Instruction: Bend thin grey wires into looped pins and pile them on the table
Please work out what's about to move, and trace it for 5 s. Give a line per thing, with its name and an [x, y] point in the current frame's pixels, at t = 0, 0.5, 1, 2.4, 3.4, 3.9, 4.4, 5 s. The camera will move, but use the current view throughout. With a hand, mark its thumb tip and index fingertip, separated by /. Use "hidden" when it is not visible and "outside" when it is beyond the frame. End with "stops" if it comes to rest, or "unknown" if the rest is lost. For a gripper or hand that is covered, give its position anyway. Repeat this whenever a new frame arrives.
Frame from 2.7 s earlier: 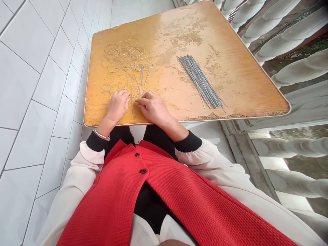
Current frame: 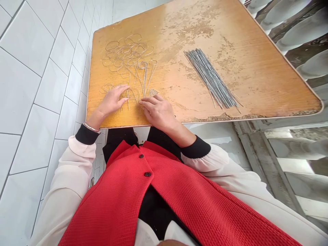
left hand: [129, 98]/[131, 88] [128, 96]/[132, 87] [129, 99]/[134, 84] [133, 100]/[134, 84] [118, 105]/[126, 105] [126, 107]/[127, 109] [127, 102]/[127, 103] [130, 98]/[131, 102]

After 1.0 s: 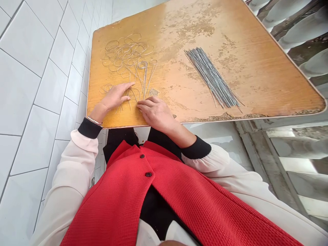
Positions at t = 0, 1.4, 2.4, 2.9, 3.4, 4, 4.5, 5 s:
left hand: [129, 99]/[134, 84] [133, 100]/[134, 84] [118, 106]/[127, 105] [126, 107]/[128, 109] [127, 102]/[128, 103] [130, 98]/[131, 102] [131, 97]/[132, 100] [133, 95]/[134, 98]

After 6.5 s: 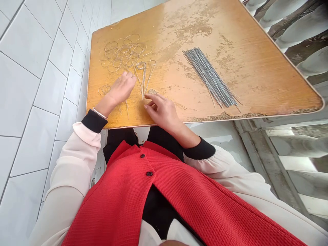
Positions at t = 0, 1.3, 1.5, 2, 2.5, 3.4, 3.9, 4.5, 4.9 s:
thin grey wire: [140, 87] [142, 88] [142, 88] [139, 90] [140, 94] [137, 90] [136, 95] [131, 95] [131, 97]
left hand: [128, 84]/[134, 87] [141, 95]/[142, 82] [143, 96]/[143, 80] [131, 93]/[134, 95] [130, 91]/[132, 95] [128, 92]/[129, 89] [133, 103]/[137, 98] [130, 104]/[131, 99] [135, 119]/[138, 116]
right hand: [145, 105]/[141, 97] [145, 96]/[139, 95] [145, 96]/[139, 95] [143, 99]/[138, 97] [141, 97]/[139, 98] [144, 99]/[140, 98] [142, 107]/[138, 107] [135, 108]/[130, 108] [198, 77]/[208, 73]

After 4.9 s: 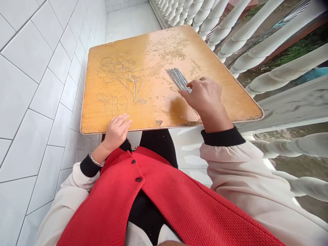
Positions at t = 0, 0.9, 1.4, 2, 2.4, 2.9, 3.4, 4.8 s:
thin grey wire: hidden hidden [189, 86] [139, 104] [139, 101] [132, 100] [130, 99] [128, 103]
left hand: [129, 124]/[131, 122] [131, 129]/[134, 127] [127, 121]/[128, 116] [127, 92]/[125, 88] [132, 89]/[118, 98] [124, 80]/[124, 90] [127, 85]/[123, 95] [121, 87]/[123, 102]

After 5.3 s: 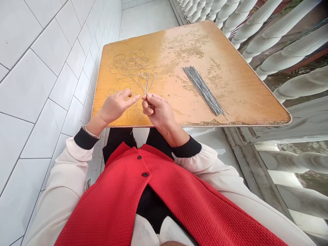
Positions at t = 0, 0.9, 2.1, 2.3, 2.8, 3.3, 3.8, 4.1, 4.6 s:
thin grey wire: [143, 96] [147, 105] [143, 102] [146, 98] [142, 104] [141, 108] [142, 111] stops
left hand: [130, 100]/[136, 98] [137, 106]/[134, 111] [142, 101]/[137, 105] [142, 103]/[140, 96] [137, 98]/[135, 101] [138, 100]/[137, 103] [134, 98]/[134, 101] stops
right hand: [142, 93]/[144, 100] [137, 91]/[141, 100] [141, 90]/[144, 97] [145, 88]/[147, 96] [141, 92]/[143, 98] [139, 101]/[139, 105] [138, 101]/[142, 108] [138, 101]/[142, 109] [137, 104]/[142, 110]

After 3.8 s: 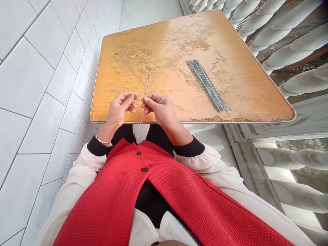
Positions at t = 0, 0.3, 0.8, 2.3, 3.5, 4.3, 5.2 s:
left hand: [135, 92]/[135, 96] [136, 93]/[137, 97] [135, 91]/[137, 97] [138, 91]/[131, 101] [139, 91]/[131, 102] [133, 91]/[131, 97] [141, 103]/[138, 98]
right hand: [139, 96]/[143, 103] [138, 96]/[143, 105] [137, 99]/[143, 106] [137, 103]/[143, 107] [141, 94]/[141, 99] [140, 95]/[139, 98] [138, 100]/[140, 103]

